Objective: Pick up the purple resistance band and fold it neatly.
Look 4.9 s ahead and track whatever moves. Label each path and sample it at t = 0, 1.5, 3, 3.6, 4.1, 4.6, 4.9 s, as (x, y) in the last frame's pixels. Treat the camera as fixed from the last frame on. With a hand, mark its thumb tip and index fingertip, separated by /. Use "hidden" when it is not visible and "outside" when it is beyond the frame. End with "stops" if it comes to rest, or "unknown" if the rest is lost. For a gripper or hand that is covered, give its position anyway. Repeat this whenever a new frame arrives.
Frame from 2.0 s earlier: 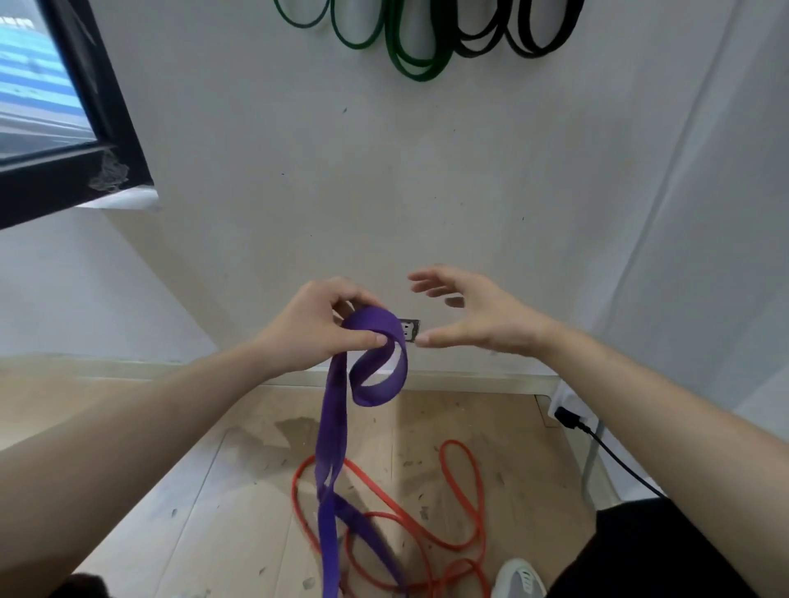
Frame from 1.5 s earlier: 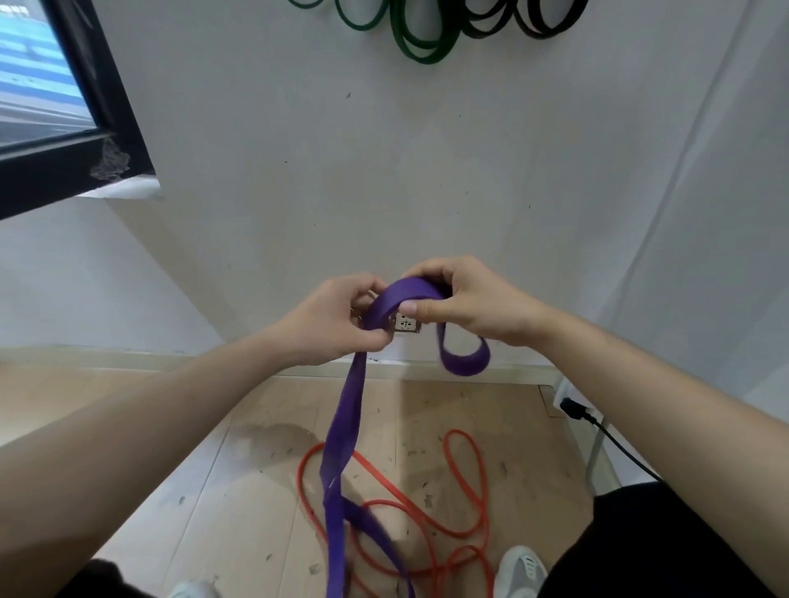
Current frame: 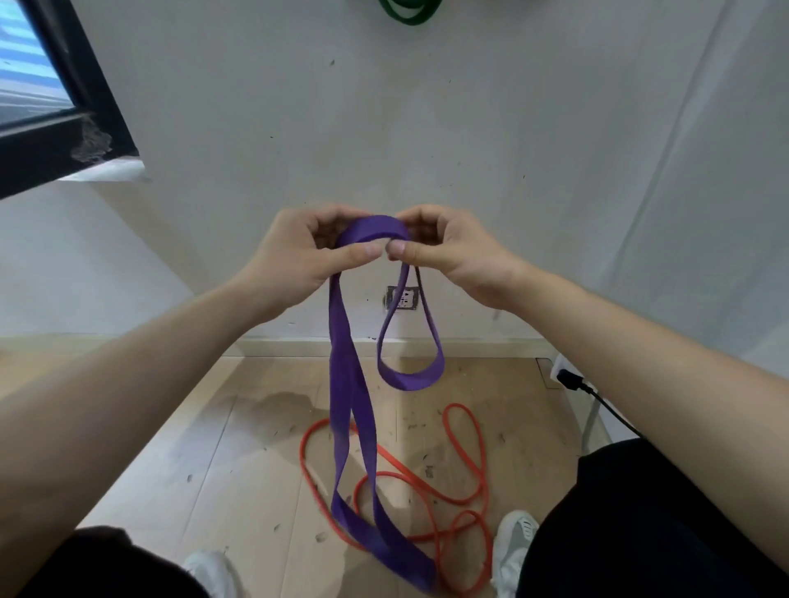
purple resistance band: (341, 333) (370, 241) (374, 227) (388, 272) (404, 281) (383, 256) (384, 271)
left hand: (379, 250)/(380, 223) (365, 272)/(366, 238) (374, 259)/(372, 240) (411, 321)/(403, 303) (393, 328)/(389, 304) (377, 279)/(379, 258) (394, 292)/(400, 265)
right hand: (390, 252)/(386, 233) (376, 255)/(371, 234) (390, 241)/(372, 194) (439, 191)/(425, 167) (518, 193)/(509, 175) (514, 278)/(491, 259) (401, 307)/(393, 260)

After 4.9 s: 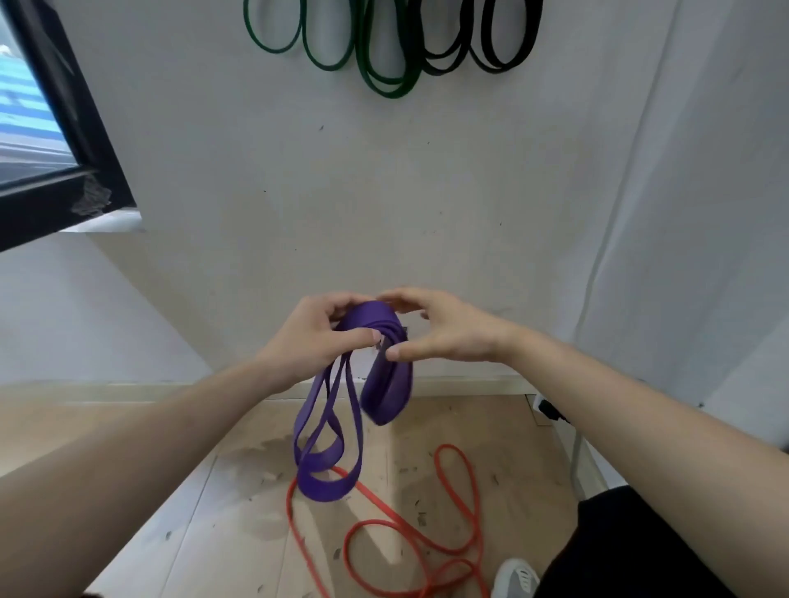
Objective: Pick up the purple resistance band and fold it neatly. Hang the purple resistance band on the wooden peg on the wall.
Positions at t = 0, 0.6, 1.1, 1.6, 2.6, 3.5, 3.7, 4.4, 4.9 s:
purple resistance band: (370, 318) (369, 296) (370, 285) (374, 280) (406, 256) outside outside outside outside
left hand: (379, 338)/(384, 312) (377, 359)/(374, 339) (348, 333)/(351, 306) (389, 341)/(382, 306) (388, 311)/(377, 272) outside outside outside outside
right hand: (386, 353)/(378, 307) (386, 300)/(382, 283) (399, 291)/(396, 277) (396, 281)/(392, 268) (451, 245)/(455, 230) outside outside outside (587, 2)/outside

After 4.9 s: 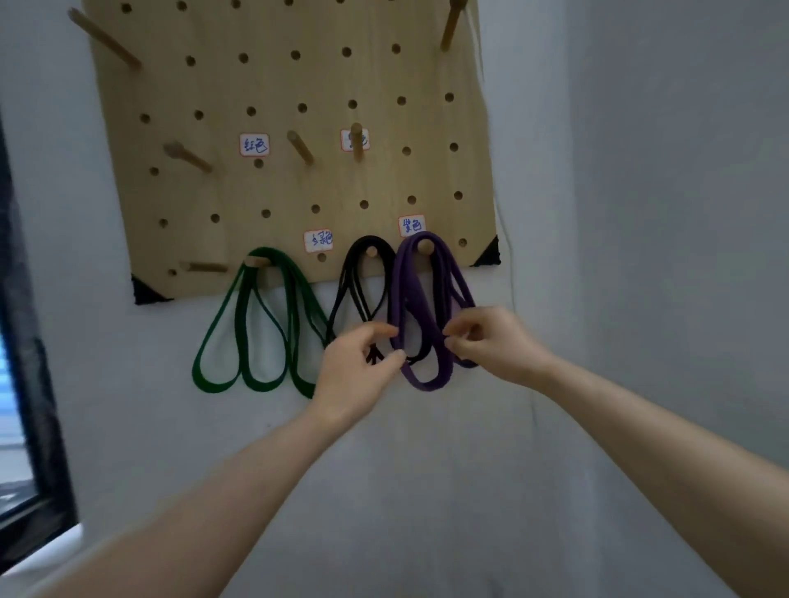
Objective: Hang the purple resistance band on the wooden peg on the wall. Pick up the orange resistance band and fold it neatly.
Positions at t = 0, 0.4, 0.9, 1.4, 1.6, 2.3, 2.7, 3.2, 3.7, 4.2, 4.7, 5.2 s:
left hand: (403, 352)/(400, 329) (338, 592)/(345, 576) outside outside outside outside outside outside outside outside outside outside
right hand: (447, 341)/(443, 335) (422, 546)/(422, 535) outside outside outside outside outside (257, 564)/(248, 557) outside outside outside outside

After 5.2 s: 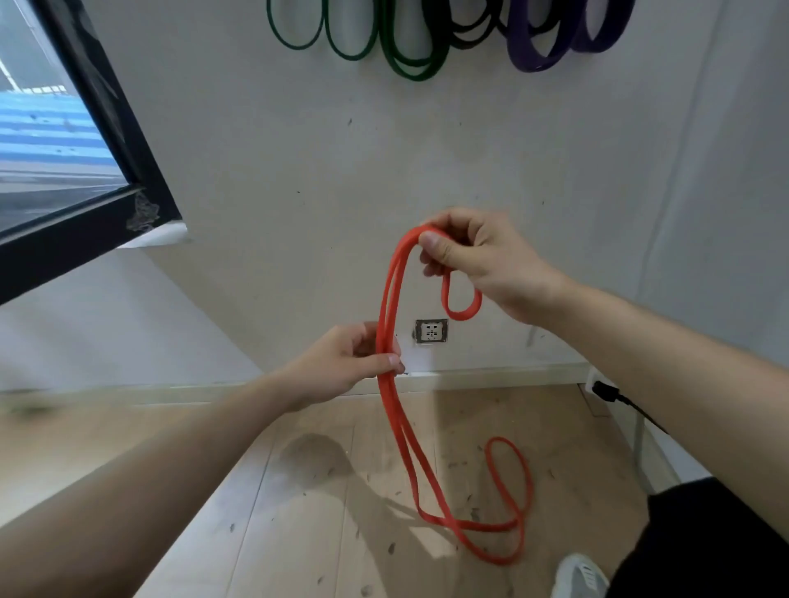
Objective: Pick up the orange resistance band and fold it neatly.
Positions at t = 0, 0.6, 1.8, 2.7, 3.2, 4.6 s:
orange resistance band: (397, 413) (369, 378) (394, 342) (377, 349) (381, 272) (387, 228)
left hand: (398, 362)/(398, 359) (360, 281)/(370, 290) (401, 313)/(407, 318) (401, 298)/(402, 289) (377, 276)/(393, 269) (360, 251)/(370, 236)
right hand: (424, 240)/(415, 242) (499, 237)/(492, 241) (460, 199)/(451, 209) (417, 248)/(412, 255) (489, 191)/(483, 203) (462, 239)/(457, 223)

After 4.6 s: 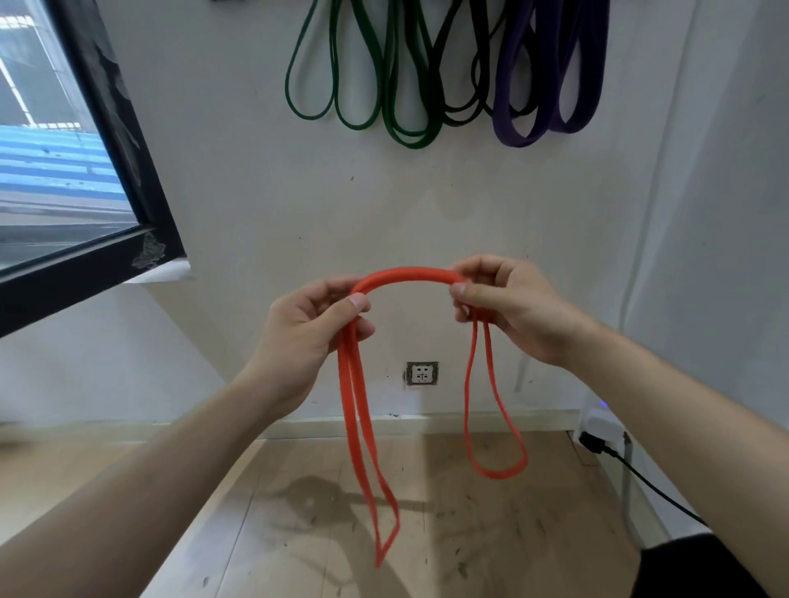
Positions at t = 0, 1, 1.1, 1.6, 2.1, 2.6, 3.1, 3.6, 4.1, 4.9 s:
orange resistance band: (382, 279) (397, 319) (398, 321) (403, 326) (416, 326) (413, 325) (406, 344) (430, 303) (402, 347) (462, 286)
left hand: (357, 302)/(368, 288) (389, 365)/(388, 352) (391, 367)/(389, 352) (391, 376)/(398, 358) (390, 387)/(397, 395) (385, 343)/(395, 360) (391, 360)/(398, 370) (377, 341)/(371, 359) (382, 335)/(380, 358) (366, 350)/(376, 369)
right hand: (451, 294)/(447, 279) (425, 295)/(417, 296) (429, 298)/(420, 297) (429, 301)/(422, 300) (460, 271)/(454, 271) (443, 354)/(432, 339) (415, 352)/(404, 354) (458, 300)/(447, 301) (399, 370)/(383, 362) (449, 290)/(441, 292)

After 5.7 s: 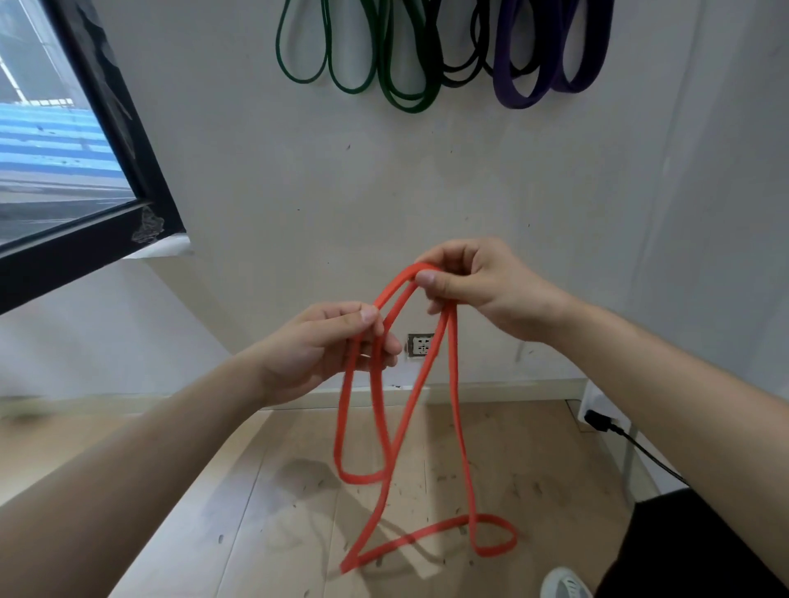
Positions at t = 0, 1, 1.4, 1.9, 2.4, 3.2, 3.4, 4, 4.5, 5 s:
orange resistance band: (444, 314) (437, 355) (458, 372) (474, 369) (473, 369) (448, 393) (433, 398) (445, 363) (431, 338) (401, 333)
left hand: (376, 311)/(385, 336) (379, 323)/(401, 334) (363, 353)/(370, 363) (333, 350)/(347, 341) (324, 304)/(332, 325) (396, 320)/(404, 323) (380, 300)/(387, 295) (294, 310)/(303, 310) (368, 333)/(372, 328) (343, 262)/(347, 271)
right hand: (418, 278)/(410, 278) (395, 334)/(388, 327) (423, 294)/(416, 296) (446, 279)/(440, 284) (449, 282)/(444, 287) (412, 343)/(413, 331) (416, 358)/(415, 351) (430, 338)/(424, 334) (397, 302)/(389, 292) (408, 370)/(406, 367)

